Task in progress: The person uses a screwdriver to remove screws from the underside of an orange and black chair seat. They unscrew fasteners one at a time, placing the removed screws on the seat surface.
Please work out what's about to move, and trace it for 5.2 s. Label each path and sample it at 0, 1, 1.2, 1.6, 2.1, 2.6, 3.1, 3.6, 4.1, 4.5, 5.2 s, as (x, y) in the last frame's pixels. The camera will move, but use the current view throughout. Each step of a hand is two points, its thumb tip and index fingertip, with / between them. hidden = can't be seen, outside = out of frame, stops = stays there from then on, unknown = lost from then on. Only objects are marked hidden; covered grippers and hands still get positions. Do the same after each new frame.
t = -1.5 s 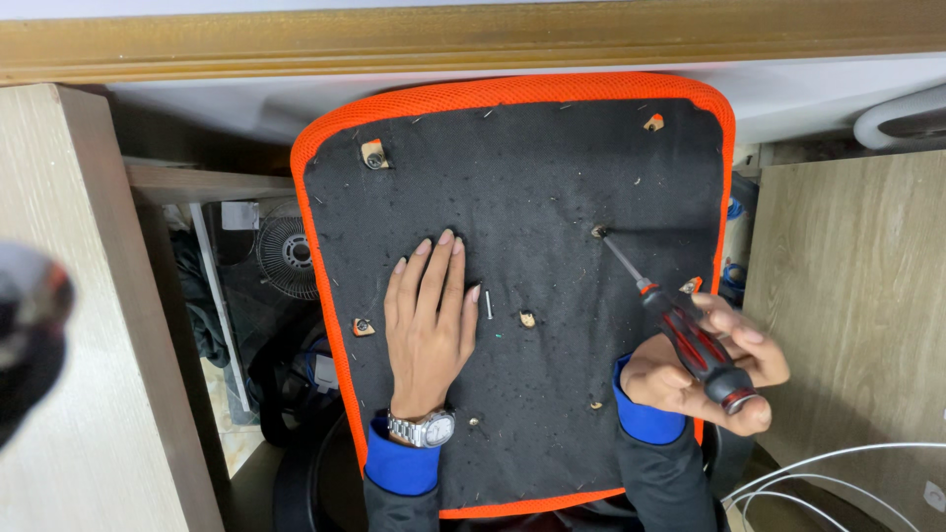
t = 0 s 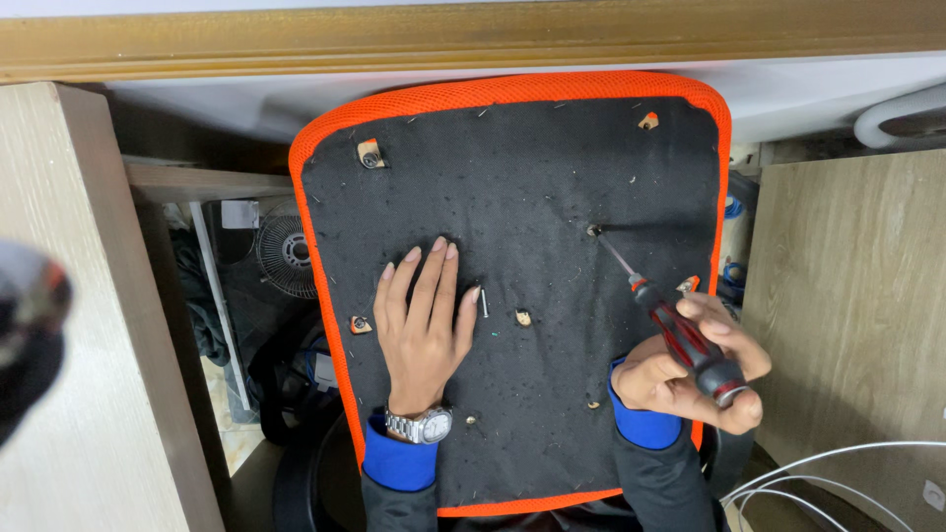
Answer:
red and black screwdriver: (673, 324) (680, 321) (683, 324) (686, 316) (676, 323) (650, 331) (663, 329) (671, 326) (678, 324) (676, 326) (670, 328)
right hand: (689, 352)/(773, 393) (690, 359)/(767, 386) (689, 348)/(774, 388) (707, 336)/(788, 376) (675, 346)/(751, 388) (637, 361)/(710, 402) (659, 364)/(737, 401) (671, 359)/(757, 397) (690, 353)/(782, 391) (681, 352)/(776, 400) (677, 365)/(761, 398)

